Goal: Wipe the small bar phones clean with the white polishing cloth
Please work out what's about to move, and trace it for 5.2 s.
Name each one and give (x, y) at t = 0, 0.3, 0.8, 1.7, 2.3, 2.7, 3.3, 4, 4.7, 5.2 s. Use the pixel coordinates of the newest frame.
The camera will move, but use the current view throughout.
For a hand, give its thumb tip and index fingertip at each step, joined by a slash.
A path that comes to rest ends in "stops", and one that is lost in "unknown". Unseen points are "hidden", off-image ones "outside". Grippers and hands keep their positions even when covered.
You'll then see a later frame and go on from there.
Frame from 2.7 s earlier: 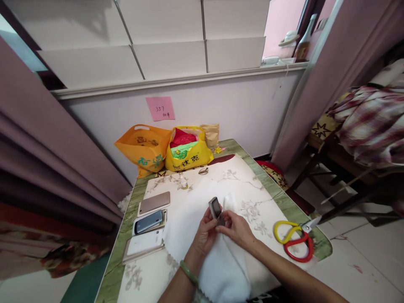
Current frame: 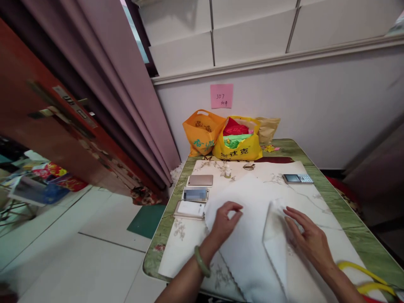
white and silver bar phone: (191, 208) (196, 208) (195, 209) (239, 209) stops
small white and yellow spray bottle: (227, 173) (227, 173) (227, 173) (232, 175) (258, 198) (263, 217) (278, 219) (264, 214) (253, 210) (256, 212)
left hand: (241, 214)/(242, 210) (197, 212)/(198, 204) (190, 215)/(198, 205) (235, 201)/(244, 204) stops
right hand: (289, 221)/(285, 213) (302, 228)/(298, 222) (288, 223)/(284, 219) (232, 175)/(236, 169) (260, 196)/(261, 180) (266, 211)/(258, 199) (282, 211)/(268, 198) unknown

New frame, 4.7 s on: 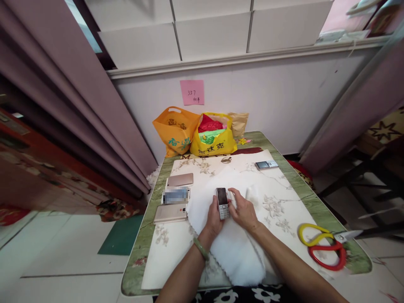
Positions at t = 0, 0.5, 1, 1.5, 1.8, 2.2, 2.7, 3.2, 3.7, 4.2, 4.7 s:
small white and yellow spray bottle: (233, 200) (236, 201) (240, 207) (218, 163) (209, 168) (206, 174) stops
right hand: (232, 204)/(229, 190) (234, 205)/(233, 191) (237, 211)/(237, 193) (211, 165)/(214, 160) (206, 174)/(207, 164) (234, 186)/(234, 185) (241, 214)/(244, 210) (271, 212)/(271, 204) (260, 211)/(267, 209) (267, 203)/(275, 193) (243, 200)/(245, 201)

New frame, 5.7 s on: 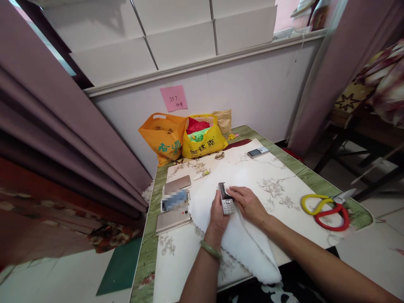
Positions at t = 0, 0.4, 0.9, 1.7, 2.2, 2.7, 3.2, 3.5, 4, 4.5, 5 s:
right hand: (237, 199)/(225, 191) (232, 193)/(224, 187) (231, 193)/(223, 187) (235, 207)/(224, 198) (234, 221)/(224, 209) (223, 209)/(221, 187) (232, 239)/(224, 209) (226, 214)/(223, 192) (225, 221)/(219, 199) (232, 239)/(225, 213) (230, 219)/(226, 199)

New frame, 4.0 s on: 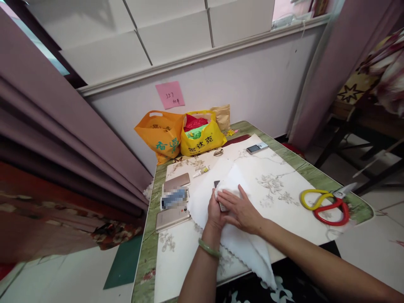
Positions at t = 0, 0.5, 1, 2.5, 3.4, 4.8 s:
right hand: (223, 219)/(217, 197) (230, 236)/(222, 210) (228, 216)/(224, 197) (223, 210)/(218, 194) (243, 187)/(239, 179) (218, 216)/(214, 191)

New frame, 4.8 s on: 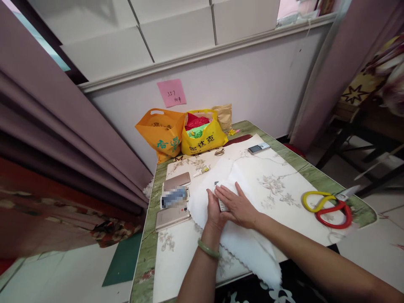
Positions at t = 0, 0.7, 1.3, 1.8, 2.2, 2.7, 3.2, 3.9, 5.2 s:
white and silver bar phone: (222, 199) (222, 200) (224, 201) (224, 196) (219, 192) (223, 197) (222, 193) (219, 186) (218, 189)
left hand: (210, 189)/(222, 187) (210, 189)/(223, 186) (210, 190)/(224, 186) (210, 191)/(223, 186) (208, 189)/(223, 186) (215, 189)/(221, 185) (216, 189)/(217, 185) (214, 187)/(215, 181) (219, 188)/(220, 188)
right hand: (219, 216)/(215, 191) (221, 214)/(217, 191) (222, 216)/(217, 192) (224, 212)/(223, 189) (234, 221)/(223, 214) (226, 186)/(221, 178) (229, 189)/(227, 186) (223, 198)/(225, 189) (227, 184)/(233, 193)

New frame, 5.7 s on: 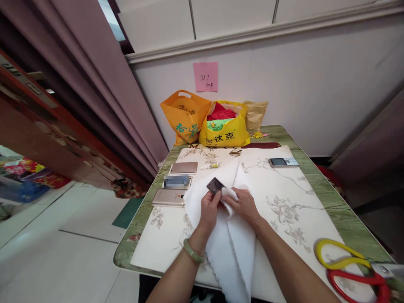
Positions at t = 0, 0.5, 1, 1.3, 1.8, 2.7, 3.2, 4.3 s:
white and silver bar phone: (218, 190) (217, 189) (218, 190) (222, 194) (220, 192) (226, 198) (225, 193) (227, 187)
left hand: (221, 192)/(222, 194) (218, 191)/(220, 193) (221, 192)/(222, 193) (222, 193)/(224, 195) (223, 195)/(222, 191) (230, 203)/(227, 198) (230, 204)/(229, 196) (210, 189)/(224, 190)

